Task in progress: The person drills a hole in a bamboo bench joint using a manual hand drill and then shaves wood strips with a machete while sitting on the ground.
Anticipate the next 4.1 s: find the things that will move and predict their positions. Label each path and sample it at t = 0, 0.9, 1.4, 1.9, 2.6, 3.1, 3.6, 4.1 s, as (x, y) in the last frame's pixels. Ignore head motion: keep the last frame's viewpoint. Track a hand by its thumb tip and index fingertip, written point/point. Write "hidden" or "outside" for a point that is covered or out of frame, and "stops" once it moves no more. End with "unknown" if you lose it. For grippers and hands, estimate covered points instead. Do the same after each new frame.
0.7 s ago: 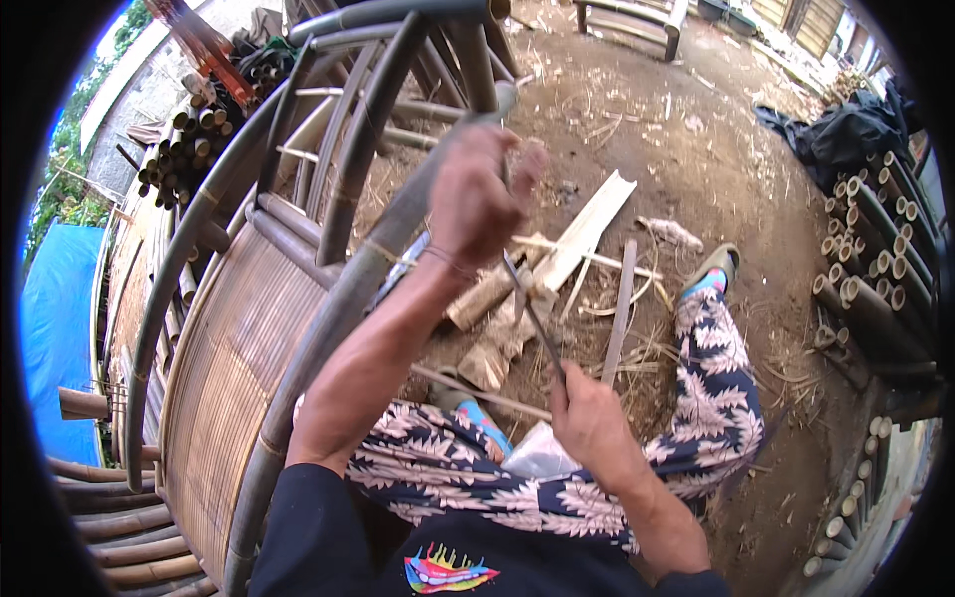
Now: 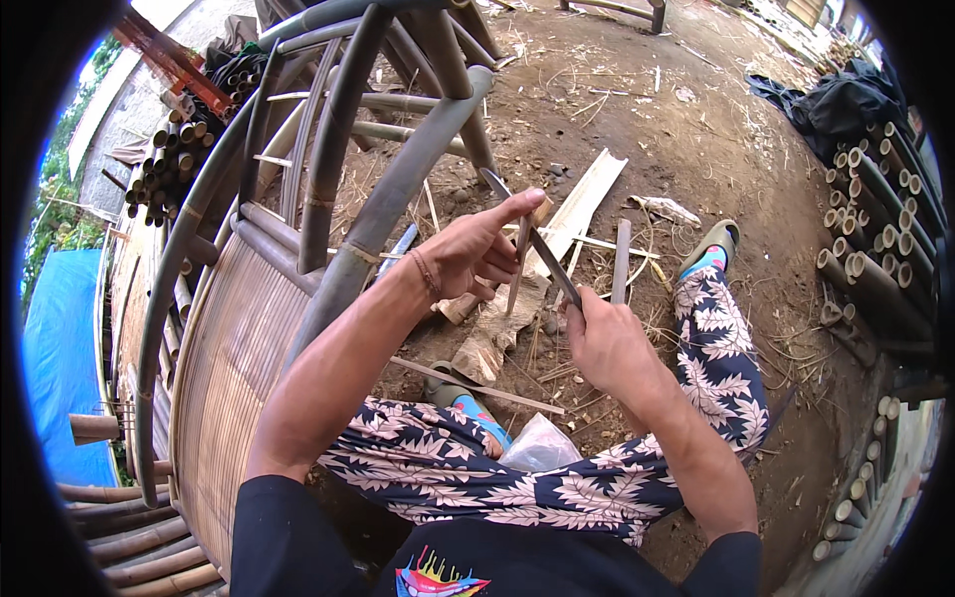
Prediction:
machete with wooden handle: (549, 261) (550, 249) (536, 341) (458, 353) (440, 354) (477, 315) (486, 314) (482, 328)
long pale bamboo strip: (519, 261) (519, 253) (461, 282) (480, 324) (482, 321) (479, 287) (474, 292) (464, 289)
left hand: (531, 197)/(513, 262) (529, 192)/(527, 236) (434, 268)/(455, 311) (439, 362)/(456, 393) (439, 356)/(453, 388) (400, 308)/(445, 338) (383, 319)/(435, 337) (361, 305)/(413, 331)
right hand: (573, 312)/(578, 311) (580, 283)/(588, 293) (555, 372)/(563, 377) (512, 400)/(514, 379) (498, 380)/(506, 376) (509, 351)/(517, 347) (509, 337)/(517, 339) (506, 349)/(512, 349)

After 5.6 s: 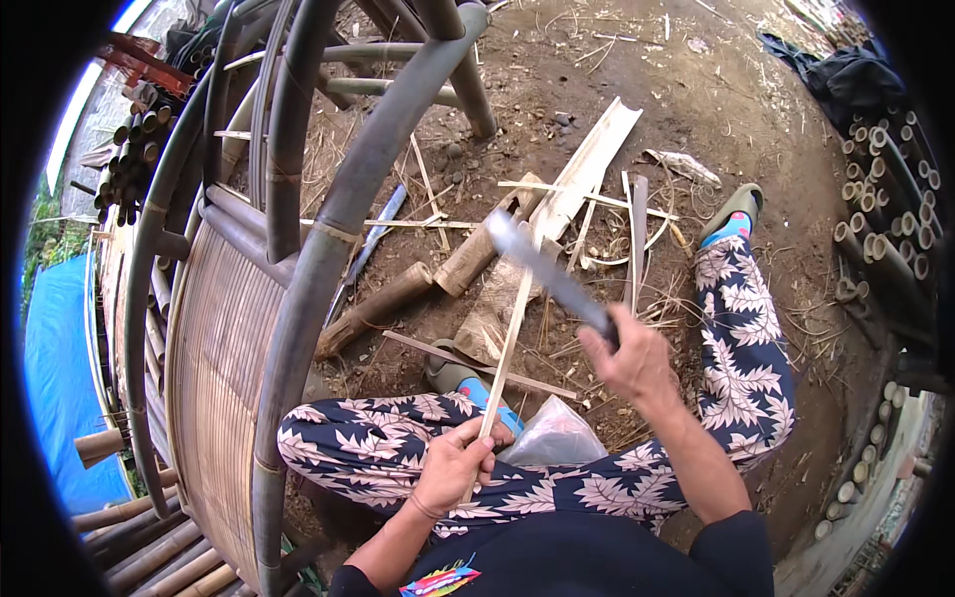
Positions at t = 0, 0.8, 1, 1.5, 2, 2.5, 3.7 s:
machete with wooden handle: (564, 288) (676, 217) (511, 382) (633, 268) (652, 273) (623, 254) (630, 257)
long pale bamboo strip: (507, 346) (525, 374) (535, 270) (342, 299) (553, 367) (556, 347) (151, 128)
left hand: (488, 436)/(498, 426) (458, 495)/(472, 479) (494, 406)/(511, 385) (483, 384)/(476, 370) (525, 412)/(542, 396) (510, 434)/(520, 407) (156, 143)/(170, 126)
right hand: (581, 333)/(605, 324) (665, 269)/(683, 289) (546, 396)/(585, 374) (617, 303)/(617, 322) (636, 259)/(635, 269) (630, 282)/(659, 287) (645, 277)/(636, 308)

